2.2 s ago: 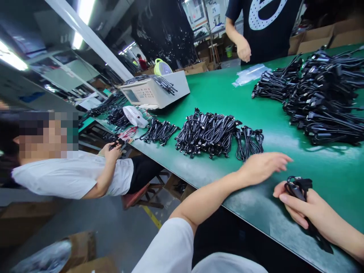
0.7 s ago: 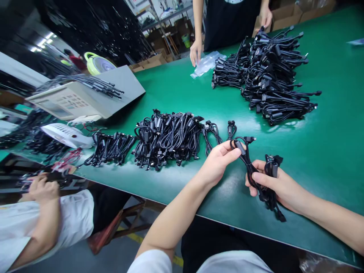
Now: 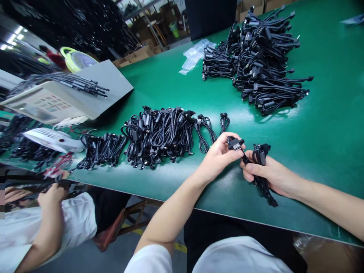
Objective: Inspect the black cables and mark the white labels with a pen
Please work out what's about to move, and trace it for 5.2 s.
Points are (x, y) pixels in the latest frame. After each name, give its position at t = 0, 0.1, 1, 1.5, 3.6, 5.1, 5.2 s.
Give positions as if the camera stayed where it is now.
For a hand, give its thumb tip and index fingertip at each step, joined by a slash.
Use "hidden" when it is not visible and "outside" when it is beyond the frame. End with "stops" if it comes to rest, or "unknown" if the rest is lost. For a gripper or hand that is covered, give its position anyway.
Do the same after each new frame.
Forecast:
bunch of black cables: (263, 172) (262, 173) (291, 140) (298, 140) (259, 160) (270, 164) (271, 165)
coiled black cable: (243, 156) (243, 158) (270, 139) (280, 134) hidden hidden hidden
coiled black cable: (224, 124) (224, 124) (224, 124) (224, 124) (242, 147) (247, 161) (246, 163)
left hand: (244, 151)/(238, 142) (244, 150)/(241, 143) (265, 175)/(256, 168) (253, 161)/(246, 155) (240, 146)/(245, 146) (240, 144)/(241, 143) (241, 144)/(239, 145)
right hand: (243, 165)/(243, 168) (243, 166)/(243, 171) (266, 134)/(262, 136) (276, 137)/(269, 133) (238, 161)/(246, 161) (247, 171)/(256, 164) (248, 171)/(255, 166)

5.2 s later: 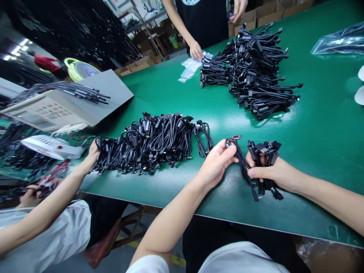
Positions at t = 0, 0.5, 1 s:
bunch of black cables: (267, 167) (266, 163) (277, 147)
coiled black cable: (243, 165) (248, 165) (263, 149)
left hand: (238, 146)/(236, 148) (243, 153)/(241, 154) (258, 182)/(251, 175)
right hand: (245, 173)/(252, 168) (243, 167)/(244, 163) (255, 144)/(258, 144)

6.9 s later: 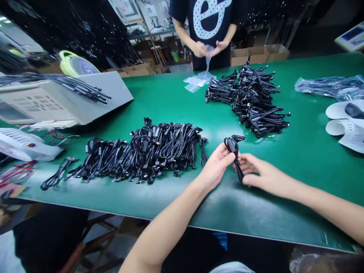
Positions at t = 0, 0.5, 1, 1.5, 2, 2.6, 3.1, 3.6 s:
coiled black cable: (235, 157) (239, 163) (238, 160) (239, 162) (239, 163) (245, 176) (264, 145) (261, 150)
left hand: (237, 155)/(236, 150) (237, 154)/(223, 150) (234, 153)/(231, 149) (234, 152)/(233, 150) (235, 153)/(227, 152) (230, 151)/(237, 148) (257, 181)/(251, 171) (256, 174)/(255, 182)
right hand: (240, 173)/(236, 158) (236, 174)/(242, 178) (237, 172)/(240, 176) (237, 174)/(241, 178) (240, 167)/(238, 177) (241, 169)/(236, 182) (262, 141)/(261, 141) (255, 149)/(262, 145)

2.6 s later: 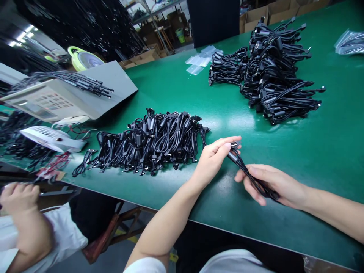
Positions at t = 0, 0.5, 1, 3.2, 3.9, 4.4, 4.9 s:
coiled black cable: (250, 174) (276, 136) (272, 142) (222, 92) (226, 95) stops
coiled black cable: (204, 137) (204, 137) (204, 137) (204, 137) (204, 137) (217, 156) (266, 153)
left hand: (232, 143)/(242, 139) (266, 181)/(259, 168) (264, 174)/(263, 181) (244, 154)/(254, 148) (253, 162)/(258, 148) (265, 183)/(272, 170) (257, 166)/(255, 163)
right hand: (245, 165)/(239, 180) (275, 130)/(275, 130) (264, 141)/(276, 136) (222, 96)/(219, 90) (189, 158)/(180, 145) (209, 154)/(214, 142) (266, 149)/(265, 148)

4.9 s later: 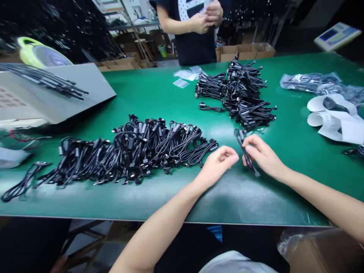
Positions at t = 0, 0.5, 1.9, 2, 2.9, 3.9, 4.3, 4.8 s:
coiled black cable: (246, 152) (238, 164) (243, 170) (243, 169) (251, 154) (259, 173) (257, 176) (257, 177)
coiled black cable: hidden hidden hidden hidden (210, 151) (223, 156) (238, 158) (237, 160)
left hand: (241, 159)/(239, 159) (241, 158)/(236, 158) (236, 154)/(237, 147) (235, 153)/(234, 143) (247, 171)/(244, 167) (227, 148)/(224, 144) (227, 146)/(224, 148) (231, 150)/(229, 150)
right hand: (246, 147)/(245, 147) (236, 176)/(240, 170) (238, 174)/(243, 178) (239, 169)/(240, 175) (246, 157)/(248, 158) (243, 168)/(228, 162) (240, 167)/(236, 175) (241, 170)/(234, 175)

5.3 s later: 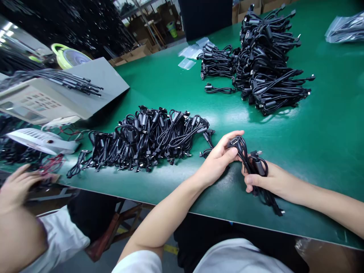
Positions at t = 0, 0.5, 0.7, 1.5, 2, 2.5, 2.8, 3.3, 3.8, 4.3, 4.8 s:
coiled black cable: (265, 182) (270, 163) (276, 156) (287, 151) (283, 155) (275, 172) (272, 171) (271, 173) (269, 172) (272, 173) (278, 162)
coiled black cable: (246, 161) (253, 153) (261, 144) (270, 141) (271, 149) (263, 163) (260, 163) (260, 164) (259, 165) (262, 163) (268, 157)
coiled black cable: (206, 152) (206, 152) (206, 152) (234, 149) (236, 157) (247, 156) (246, 156) (248, 157) (247, 158) (246, 153) (257, 153)
left hand: (241, 148)/(243, 133) (241, 152)/(239, 129) (250, 165)/(247, 143) (232, 152)/(230, 143) (236, 160)/(230, 156) (240, 147)/(237, 142) (241, 147)/(234, 142) (237, 146)/(234, 138) (238, 148)/(233, 138) (236, 144)/(236, 137) (244, 155)/(243, 139)
right hand: (240, 180)/(247, 180) (252, 153)/(250, 150) (258, 146)/(257, 144) (267, 140)/(265, 138) (259, 144)/(261, 146) (248, 167)/(247, 168) (246, 165)/(248, 171) (243, 170)/(245, 171) (244, 168)/(244, 171) (246, 177)/(253, 173) (255, 154)/(252, 152)

